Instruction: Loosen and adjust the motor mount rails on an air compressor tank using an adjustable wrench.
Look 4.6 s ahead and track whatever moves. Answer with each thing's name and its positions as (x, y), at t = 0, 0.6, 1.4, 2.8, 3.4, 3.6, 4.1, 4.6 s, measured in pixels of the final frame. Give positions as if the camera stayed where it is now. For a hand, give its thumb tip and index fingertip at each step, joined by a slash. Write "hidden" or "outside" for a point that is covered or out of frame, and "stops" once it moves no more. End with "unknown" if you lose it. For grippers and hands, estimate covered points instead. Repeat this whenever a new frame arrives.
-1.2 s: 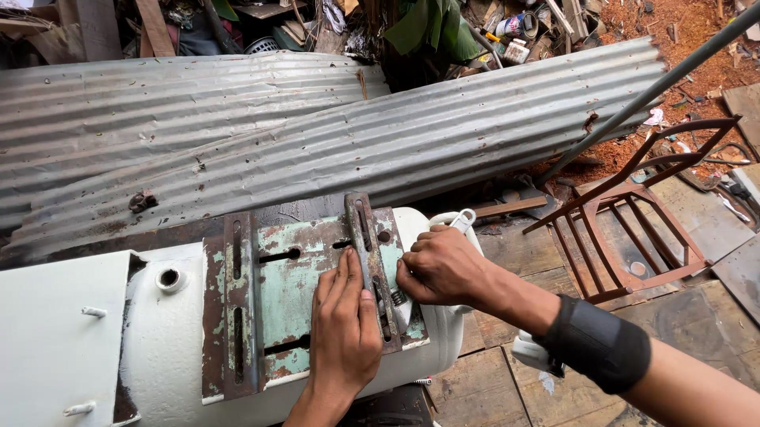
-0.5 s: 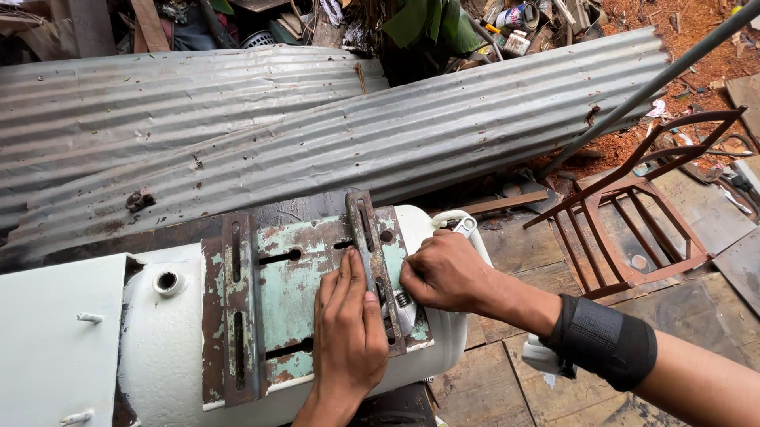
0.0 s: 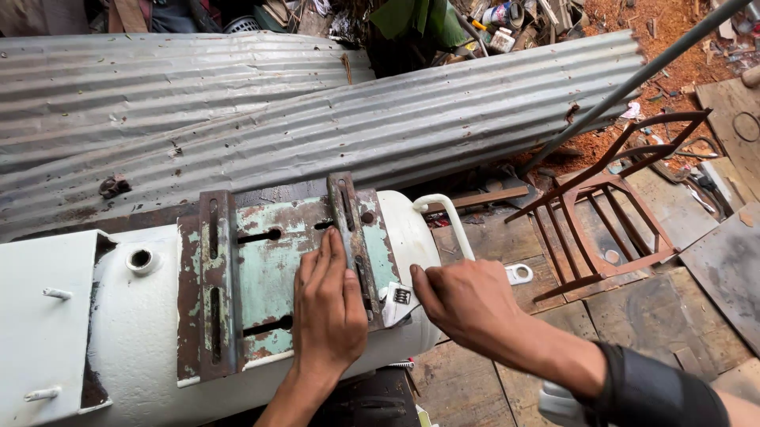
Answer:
silver adjustable wrench: (455, 289) (451, 349) (437, 354) (454, 306) (452, 298) (452, 308) (456, 318) (490, 374)
left hand: (345, 270)/(328, 232) (344, 270)/(330, 233) (351, 271)/(344, 234) (350, 274)/(336, 240) stops
right hand: (409, 274)/(438, 303) (428, 352)/(437, 328) (424, 358)/(426, 328) (419, 318)/(420, 284) (419, 312)/(422, 287) (419, 318)/(426, 296) (419, 323)/(431, 302) (478, 364)/(484, 383)

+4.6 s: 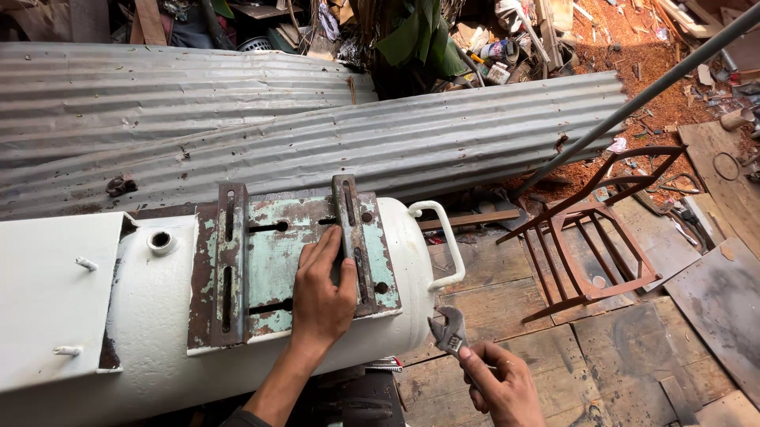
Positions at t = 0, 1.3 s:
right hand: (461, 351)/(466, 370) (435, 366)/(448, 359)

